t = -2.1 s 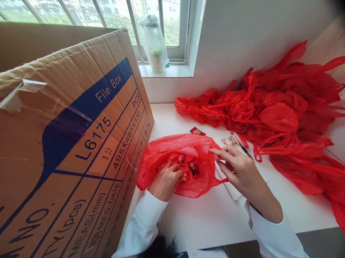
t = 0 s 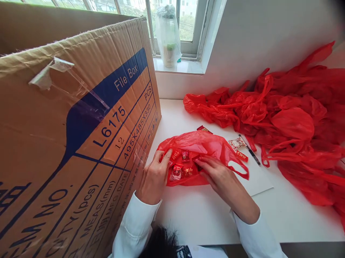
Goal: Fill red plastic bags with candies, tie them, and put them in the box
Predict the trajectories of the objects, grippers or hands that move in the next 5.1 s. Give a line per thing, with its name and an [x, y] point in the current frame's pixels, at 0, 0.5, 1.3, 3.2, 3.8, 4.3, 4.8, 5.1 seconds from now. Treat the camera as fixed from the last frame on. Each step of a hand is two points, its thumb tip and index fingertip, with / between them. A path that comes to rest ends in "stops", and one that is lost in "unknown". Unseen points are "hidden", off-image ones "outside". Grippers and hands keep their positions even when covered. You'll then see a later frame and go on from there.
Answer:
red plastic bag of candies: [193, 158] [190, 158] [193, 156] [194, 148] [222, 164] [215, 175] [198, 172] [212, 174]
right hand: [203, 171]/[194, 163] [201, 164]/[193, 154] [235, 160]/[228, 144] [265, 154]/[264, 127] [280, 186]/[243, 166] [229, 146]/[211, 140] [222, 191]/[215, 199] [216, 152]/[197, 144]

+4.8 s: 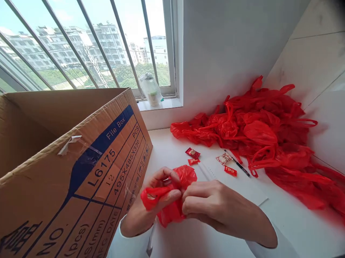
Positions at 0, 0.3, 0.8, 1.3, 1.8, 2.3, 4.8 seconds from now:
red plastic bag of candies: [174, 195] [187, 196] [186, 200] [183, 210] [178, 212] [183, 207] hidden
left hand: [180, 186]/[177, 182] [175, 198]/[185, 204] [171, 188]/[176, 193] [164, 243]/[165, 242] [174, 240]/[172, 234] [172, 237]/[169, 224] unknown
right hand: [191, 208]/[187, 217] [185, 176]/[172, 171] [182, 176]/[173, 176] [204, 177]/[195, 176] [185, 213]/[173, 199] [186, 213]/[176, 190] unknown

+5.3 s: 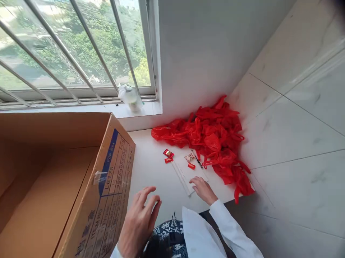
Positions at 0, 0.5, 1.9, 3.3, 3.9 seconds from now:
red plastic bag of candies: hidden [238, 170] [159, 180] [158, 184] [160, 186]
left hand: [156, 204]/[158, 204] [173, 190]/[175, 190] [156, 182]/[155, 175] [142, 178]/[143, 176] [159, 183]/[161, 180]
right hand: [194, 187]/[189, 185] [224, 163]/[232, 156] [168, 170]/[167, 166] [175, 176]/[176, 180] [165, 181]/[161, 178]

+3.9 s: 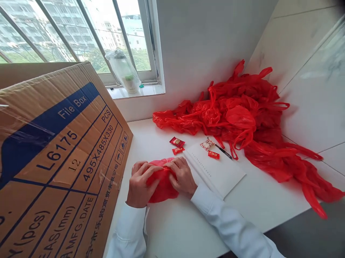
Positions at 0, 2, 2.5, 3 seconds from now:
red plastic bag of candies: [162, 181] [159, 170] [170, 162] [169, 167]
left hand: [160, 173]/[162, 170] [179, 174]/[184, 179] [150, 172]/[165, 160] [158, 169]/[166, 171]
right hand: [170, 172]/[163, 167] [186, 176]/[175, 169] [187, 171]/[177, 152] [183, 165]/[178, 165]

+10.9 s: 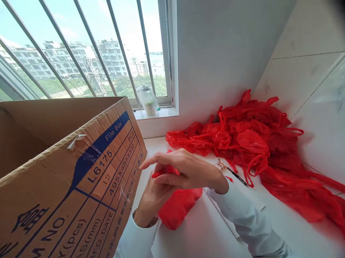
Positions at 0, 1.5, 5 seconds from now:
left hand: [181, 175]/[176, 167] [170, 169]/[175, 176] outside
right hand: [157, 180]/[142, 170] [177, 173]/[169, 172] [57, 137]/[48, 140]

